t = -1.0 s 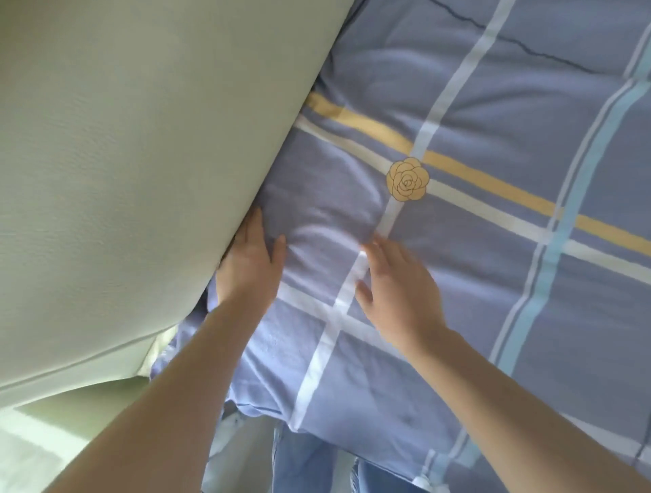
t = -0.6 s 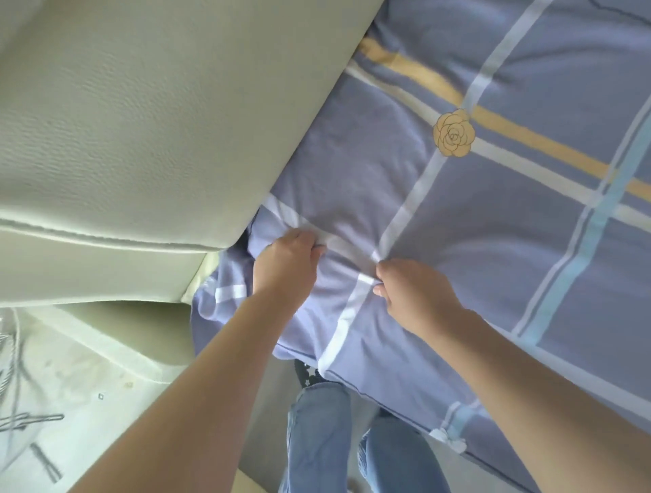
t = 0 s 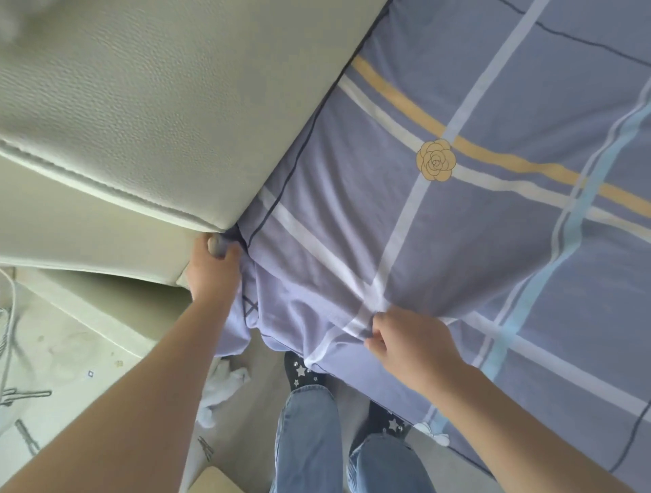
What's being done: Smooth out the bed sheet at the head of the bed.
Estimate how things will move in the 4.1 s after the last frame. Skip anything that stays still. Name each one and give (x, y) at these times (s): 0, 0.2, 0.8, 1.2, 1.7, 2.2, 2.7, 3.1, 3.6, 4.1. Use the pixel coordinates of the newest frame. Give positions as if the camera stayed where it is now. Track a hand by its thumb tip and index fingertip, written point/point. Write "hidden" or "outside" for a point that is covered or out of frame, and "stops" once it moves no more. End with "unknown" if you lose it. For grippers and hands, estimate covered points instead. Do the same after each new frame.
purple plaid bed sheet: (468, 224) (468, 224) (462, 221) (484, 219) (488, 266) (531, 290) (602, 326) (640, 341) (649, 350) (623, 353)
left hand: (232, 243)/(219, 241) (231, 236)/(227, 241) (217, 245)/(205, 245) (207, 268)/(201, 273) (415, 387)/(373, 364) (409, 442)/(390, 435) (559, 354)/(543, 344) (623, 372)/(583, 373) (607, 353)/(575, 331) (615, 390)/(629, 360)
right hand: (363, 328)/(381, 335) (375, 292)/(392, 277) (409, 265)/(418, 272) (428, 308)/(430, 307) (505, 430)/(514, 432) (526, 464)/(519, 456) outside/(631, 485) outside outside outside

